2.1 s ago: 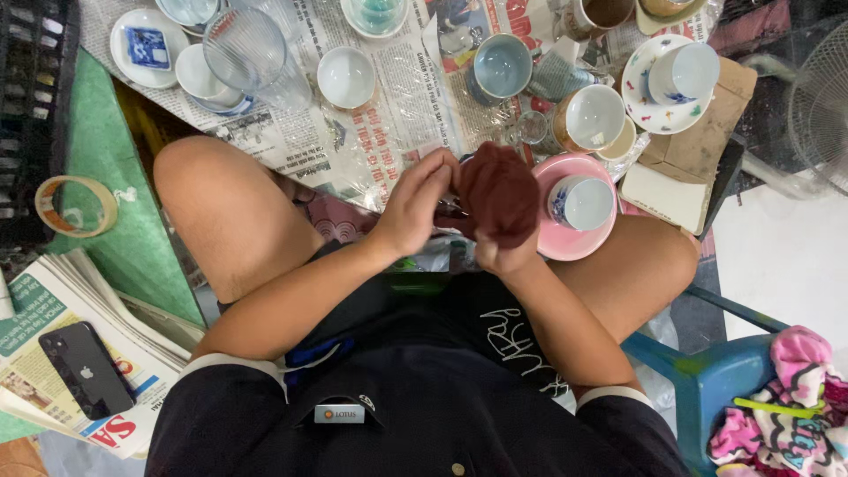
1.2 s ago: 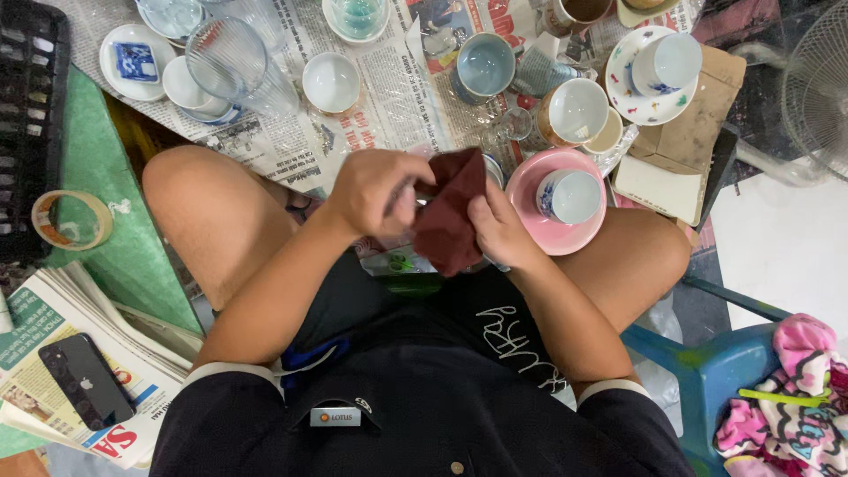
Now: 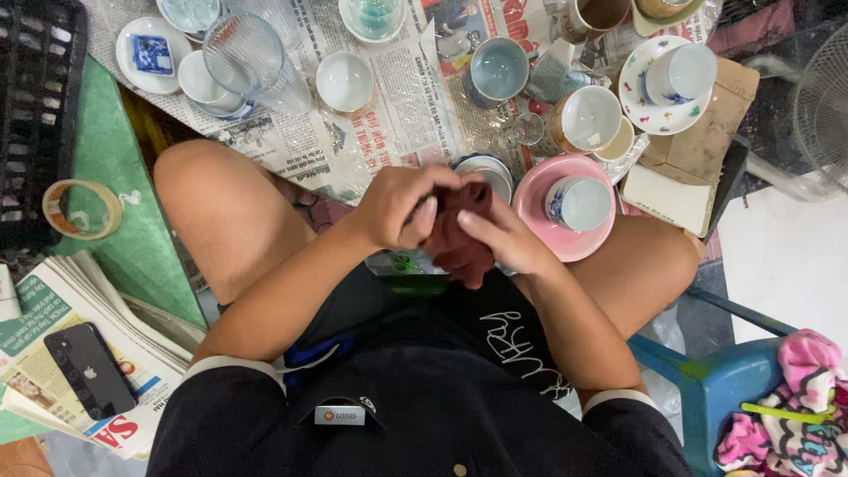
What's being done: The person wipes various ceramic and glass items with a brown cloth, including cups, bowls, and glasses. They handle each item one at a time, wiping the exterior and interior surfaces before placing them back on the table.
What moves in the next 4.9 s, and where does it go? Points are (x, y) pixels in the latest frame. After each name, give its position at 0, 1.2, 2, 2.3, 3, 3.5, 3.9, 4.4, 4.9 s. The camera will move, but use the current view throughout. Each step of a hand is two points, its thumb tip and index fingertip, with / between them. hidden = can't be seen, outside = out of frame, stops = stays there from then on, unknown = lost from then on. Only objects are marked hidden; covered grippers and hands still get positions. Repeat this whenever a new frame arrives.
brown cloth: (461, 232) (481, 193) (547, 172) (571, 165) (610, 168) (606, 164) (605, 164) (614, 172) (471, 235)
small clear glass: hidden (434, 196) (345, 78) (350, 80) (349, 75) (339, 87) stops
tan patterned ceramic cup with white interior: (486, 180) (486, 180) (486, 180) (486, 180) (486, 180) (489, 199) (484, 196) (425, 145) (448, 198)
left hand: (436, 198)/(451, 181) (426, 158)/(454, 171) (345, 77)/(332, 36) (346, 83)/(341, 40) (365, 93)/(351, 41) (470, 241)/(491, 162) (472, 226)/(486, 156) (397, 158)/(414, 104) (441, 183)/(463, 186)
right hand: (468, 217)/(452, 195) (456, 210)/(476, 186) (625, 182)/(578, 131) (660, 181)/(623, 123) (705, 189)/(653, 114) (687, 193)/(669, 141) (687, 191)/(670, 136) (568, 230)/(585, 170) (448, 246)/(436, 228)

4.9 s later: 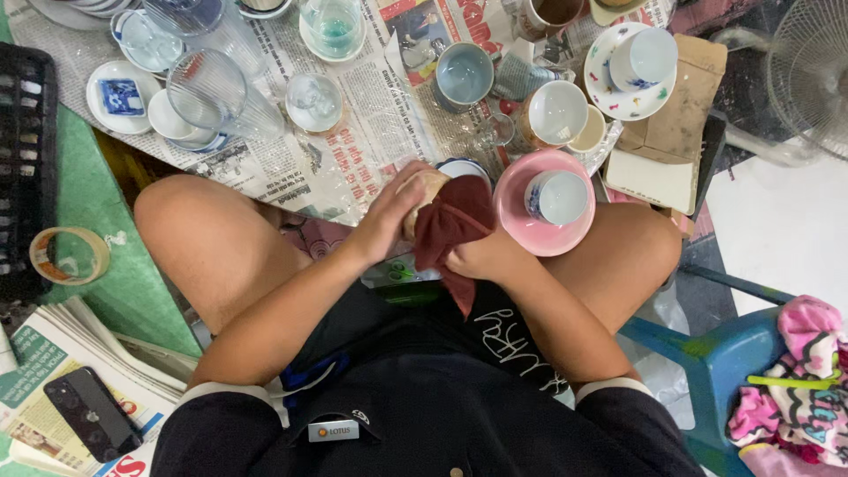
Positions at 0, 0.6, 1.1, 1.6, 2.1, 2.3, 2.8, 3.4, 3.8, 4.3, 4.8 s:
brown cloth: (456, 231) (482, 237) (478, 214) (454, 235) (470, 238) (482, 239) (512, 174) (379, 191) (405, 195) (415, 201) (411, 205)
tan patterned ceramic cup with white interior: (424, 196) (440, 231) (441, 226) (432, 215) (433, 221) (439, 253) (391, 178) hidden hidden hidden hidden
left hand: (419, 182)/(444, 184) (457, 265)/(448, 188) (455, 259)/(443, 189) (434, 187)/(457, 203) (444, 244)/(449, 191) (453, 289)/(449, 209) (348, 160)/(395, 138) (402, 183)/(422, 145) (435, 226)/(430, 179) (403, 200)/(423, 174) (410, 199)/(420, 174)
right hand: (434, 244)/(421, 228) (453, 241)/(445, 215) (457, 221)/(447, 200) (432, 258)/(423, 254) (436, 263)/(424, 228) (457, 250)/(442, 212) (485, 260)/(485, 204) (412, 226)/(402, 181) (428, 242)/(419, 218) (420, 248)/(435, 226) (415, 246)/(422, 239)

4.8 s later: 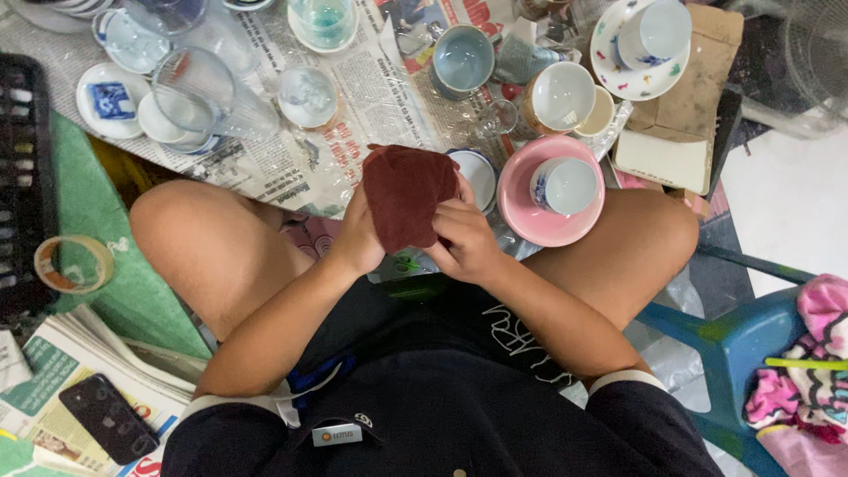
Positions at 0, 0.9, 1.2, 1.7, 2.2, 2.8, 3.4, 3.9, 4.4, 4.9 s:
brown cloth: (408, 196) (416, 190) (419, 195) (434, 189) (426, 201) (434, 201) (442, 192) (425, 193) (442, 205) (430, 195)
tan patterned ceramic cup with white interior: hidden hidden hidden hidden hidden hidden (412, 186) (410, 195) (408, 204) hidden
left hand: (406, 190)/(416, 163) (417, 219)/(422, 182) (439, 224)/(447, 166) (420, 201)/(419, 146) (393, 167)/(431, 163) (426, 201)/(428, 149) (431, 221)/(431, 146) (400, 158)/(436, 153) (441, 230)/(438, 153) (397, 178)/(422, 159)
right hand: (415, 238)/(421, 231) (443, 230)/(439, 216) (436, 233)/(428, 215) (446, 224)/(435, 200) (429, 241)/(426, 208) (433, 243)/(440, 189) (450, 209)/(432, 197) (430, 228)/(424, 202) (442, 237)/(445, 169) (431, 233)/(429, 202)

